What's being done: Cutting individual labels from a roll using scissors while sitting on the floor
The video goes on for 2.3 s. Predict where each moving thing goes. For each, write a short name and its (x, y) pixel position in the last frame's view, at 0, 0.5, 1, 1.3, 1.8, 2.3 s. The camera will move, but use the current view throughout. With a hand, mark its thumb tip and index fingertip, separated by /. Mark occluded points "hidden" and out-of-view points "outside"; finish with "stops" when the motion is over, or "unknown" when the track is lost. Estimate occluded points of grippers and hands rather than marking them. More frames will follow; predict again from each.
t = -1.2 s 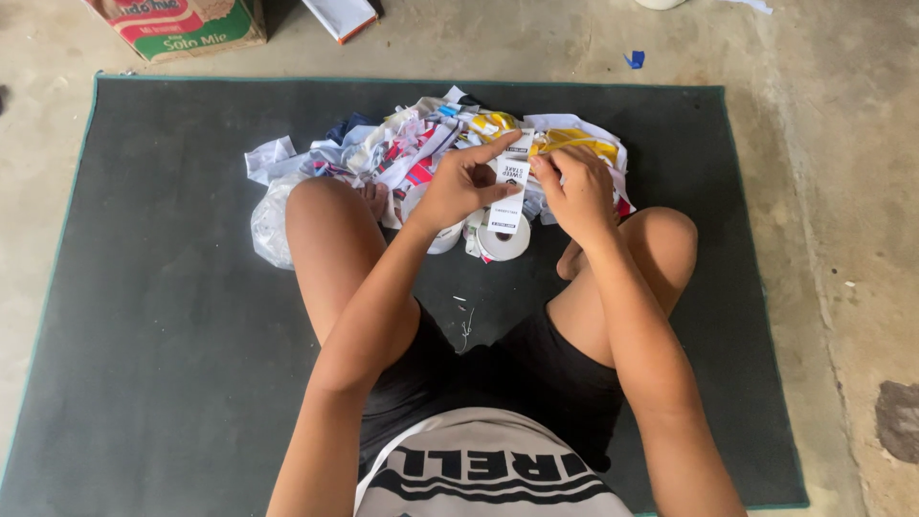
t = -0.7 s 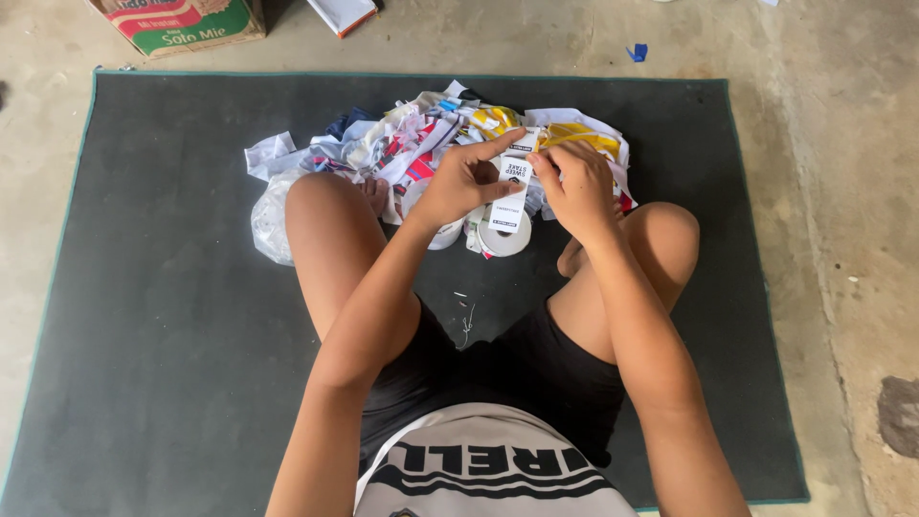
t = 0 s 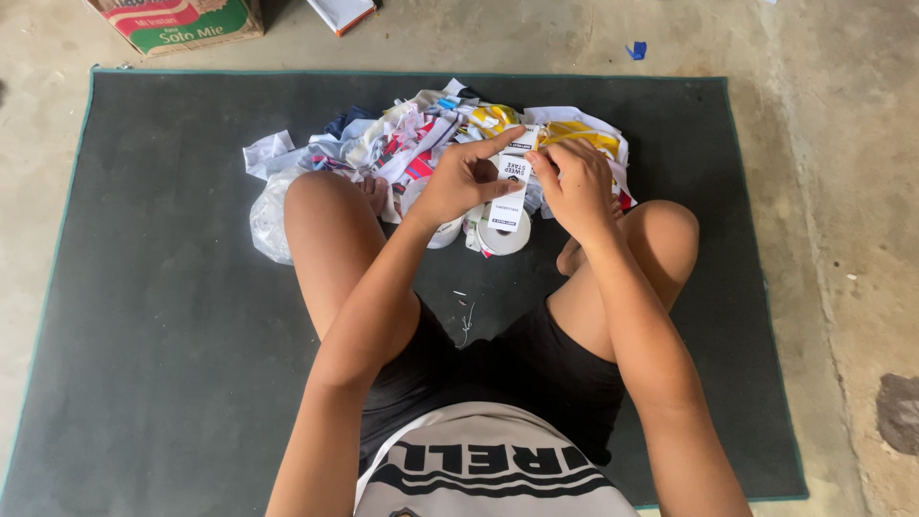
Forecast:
small scissors: (533, 152) (571, 130) (614, 130) (637, 142) (648, 166) (628, 164)
white printed label: (508, 192) (504, 188) (490, 179) (439, 169) (435, 212) (432, 219)
white label roll strip: (523, 138) (514, 132) (542, 146) (570, 147) (564, 147) (542, 141)
left hand: (516, 189)/(521, 133) (511, 181)/(514, 123) (491, 178)/(492, 138) (438, 183)/(435, 171) (431, 202)/(427, 202) (427, 224)/(403, 208)
right hand: (525, 153)/(542, 167) (576, 132)/(555, 144) (580, 135)/(564, 129) (603, 137)/(594, 130) (613, 155)/(597, 142) (593, 153)/(569, 146)

